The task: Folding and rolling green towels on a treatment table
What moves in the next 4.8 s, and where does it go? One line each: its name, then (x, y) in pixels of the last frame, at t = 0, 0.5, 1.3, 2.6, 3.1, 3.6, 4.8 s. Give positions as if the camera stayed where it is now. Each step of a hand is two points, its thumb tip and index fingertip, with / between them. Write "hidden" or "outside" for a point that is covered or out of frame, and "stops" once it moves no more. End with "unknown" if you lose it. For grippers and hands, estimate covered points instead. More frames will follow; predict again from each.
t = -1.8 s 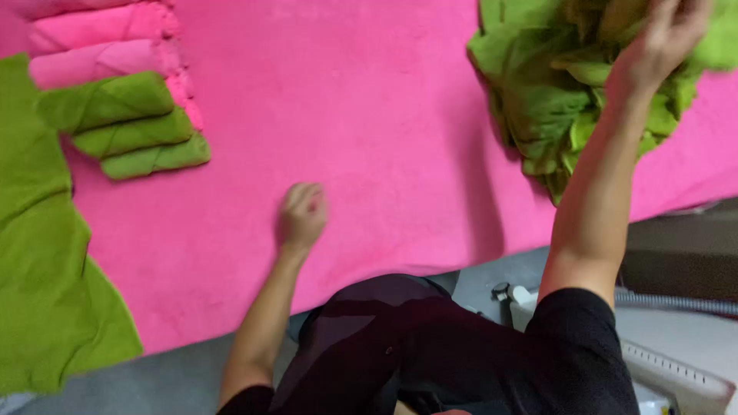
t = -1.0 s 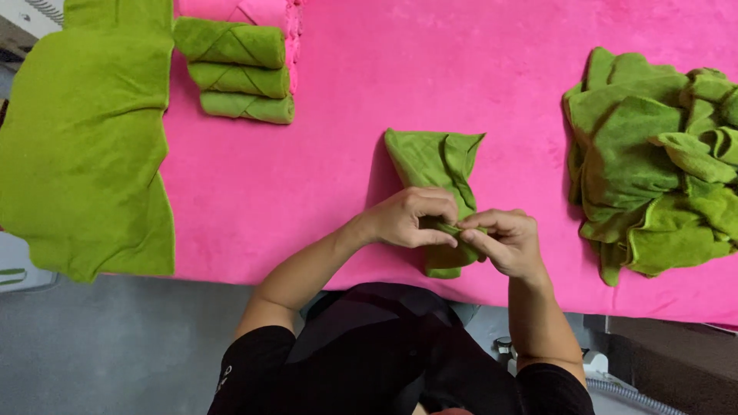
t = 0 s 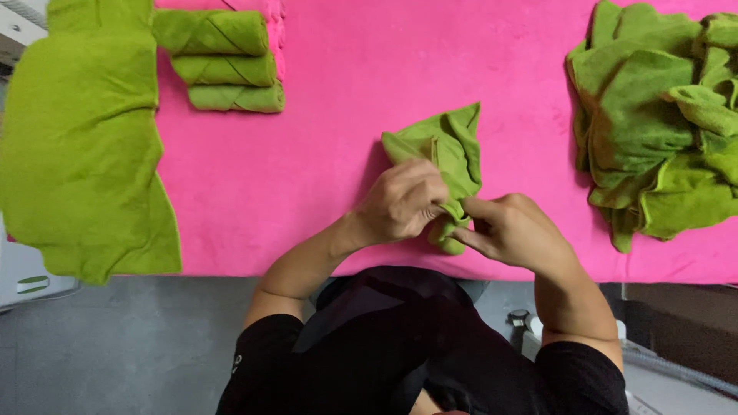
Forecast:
green towel: (444, 161) (581, 194) (411, 117) hidden (434, 20) (420, 74) hidden
left hand: (451, 203)/(446, 201) (418, 219)/(444, 205) (362, 224)/(365, 202) unknown
right hand: (453, 232)/(472, 227) (696, 225)/(727, 231) (447, 223)/(438, 196) unknown

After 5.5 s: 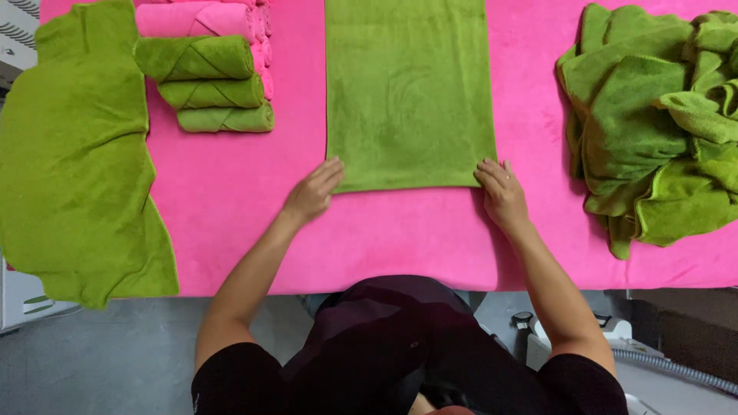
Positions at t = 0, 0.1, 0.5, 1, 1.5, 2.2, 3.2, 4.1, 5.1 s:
green towel: (408, 90) (410, 96) (413, 112) (413, 116) (413, 116) (409, 106) (411, 109) (410, 113) (404, 52)
left hand: (321, 191)/(343, 175) (321, 204)/(344, 188) (326, 229)/(351, 212) (362, 235)/(373, 221) (409, 189)/(406, 163) (401, 93)/(370, 57) (375, 170)/(373, 144) (344, 231)/(347, 228) (345, 226)/(340, 225)
right hand: (482, 176)/(475, 171) (484, 192)/(476, 186) (489, 216)/(478, 210) (456, 230)/(448, 220) (409, 193)/(411, 171) (437, 73)/(457, 46) (466, 129)/(486, 104) (492, 229)/(490, 221) (349, 56)/(345, 58)

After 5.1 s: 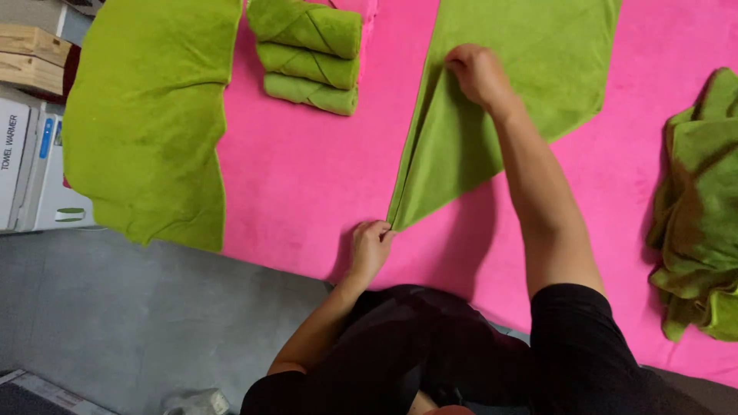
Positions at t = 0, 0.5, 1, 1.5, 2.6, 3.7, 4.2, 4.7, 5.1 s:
green towel: (513, 75) (505, 76) (507, 77) (506, 78) (504, 77) (500, 92) stops
left hand: (395, 232)/(391, 231) (387, 232)/(386, 234) (397, 214)/(384, 224) (406, 182)/(396, 188) (400, 194)/(389, 205) (464, 121)/(451, 84) (472, 121)/(456, 78) (468, 116)/(456, 77) (475, 120)/(458, 77)
right hand: (450, 61)/(444, 63) (430, 61)/(422, 60) (430, 68)/(427, 64) (432, 64)/(429, 67) (431, 60)/(430, 63) (434, 175)/(447, 143) (580, 95)/(575, 82) (458, 150)/(471, 118) (585, 107)/(599, 90)

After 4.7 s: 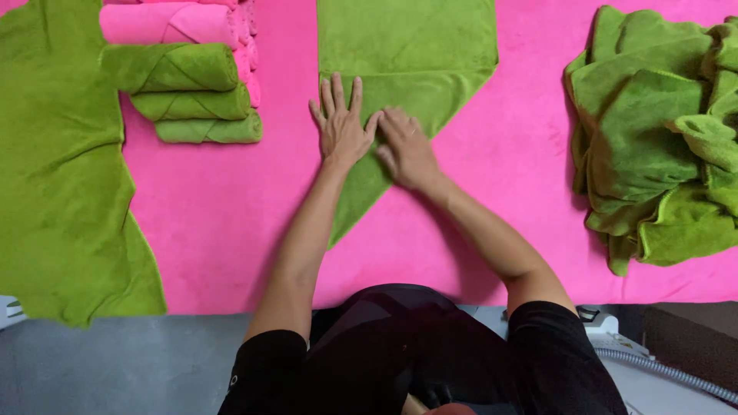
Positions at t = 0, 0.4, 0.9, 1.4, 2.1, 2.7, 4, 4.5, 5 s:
green towel: (401, 78) (401, 80) (403, 80) (400, 81) (392, 86) (396, 83) (390, 87) (389, 146) (388, 142)
left hand: (379, 112)/(356, 76) (386, 114)/(357, 76) (388, 115)/(359, 76) (386, 115)/(356, 75) (366, 247)/(336, 212) (341, 221)/(331, 206) (302, 215)/(299, 229) (261, 266)/(240, 271) (311, 149)/(304, 143)
right hand: (375, 149)/(379, 114) (485, 76)/(494, 56) (443, 75)/(439, 75) (438, 80)/(468, 48) (342, 229)/(325, 192) (496, 65)/(498, 75) (486, 85)/(488, 93) (452, 212)/(453, 219) (452, 210)/(455, 217)

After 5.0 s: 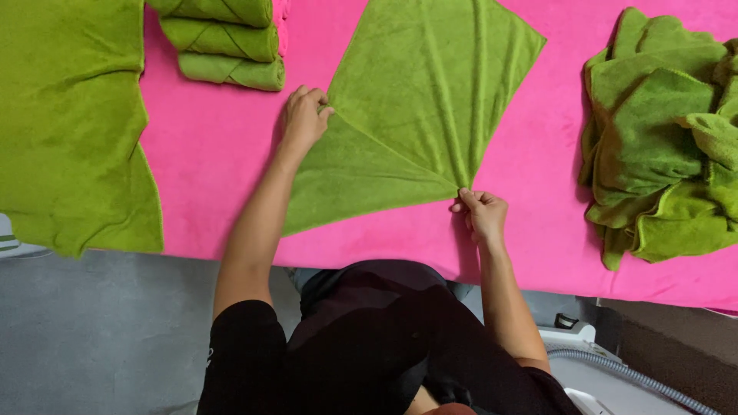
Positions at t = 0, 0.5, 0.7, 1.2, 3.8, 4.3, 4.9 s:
green towel: (409, 113) (406, 115) (406, 114) (402, 115) (369, 91) (372, 90) (366, 91)
left hand: (331, 111)/(325, 103) (325, 104)/(320, 106) (325, 104)/(321, 104) (426, 204)/(426, 210) (368, 119)/(358, 96) (392, 129)/(363, 81) (383, 134)/(365, 101)
right hand: (462, 190)/(463, 198) (462, 189)/(461, 204) (461, 188)/(462, 206) (525, 108)/(520, 115) outside outside (384, 46)/(379, 32)

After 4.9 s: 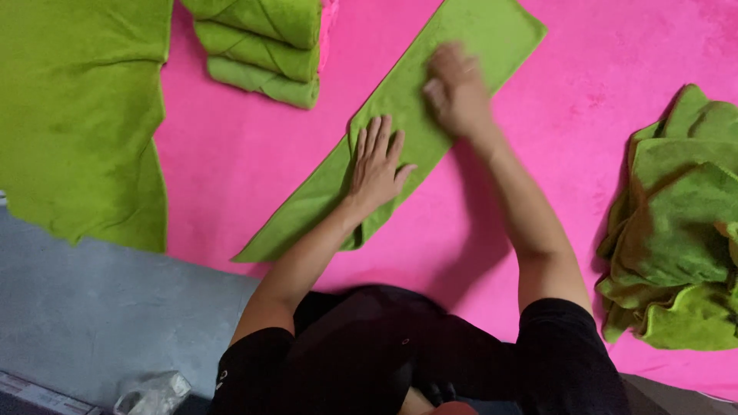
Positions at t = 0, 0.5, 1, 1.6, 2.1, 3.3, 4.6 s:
green towel: (404, 121) (400, 130) (400, 132) (403, 134) (400, 131) (398, 138) (397, 147)
left hand: (413, 168)/(401, 131) (380, 205)/(370, 203) (393, 192)/(390, 186) (393, 180)/(393, 174) (386, 204)/(383, 188) (362, 251)/(371, 243) (370, 187)/(384, 163)
right hand: (435, 83)/(432, 67) (368, 154)/(359, 127) (372, 157)/(358, 138) (372, 154)/(360, 141) (368, 163)/(351, 136) (365, 175)/(350, 136) (372, 296)/(362, 273)

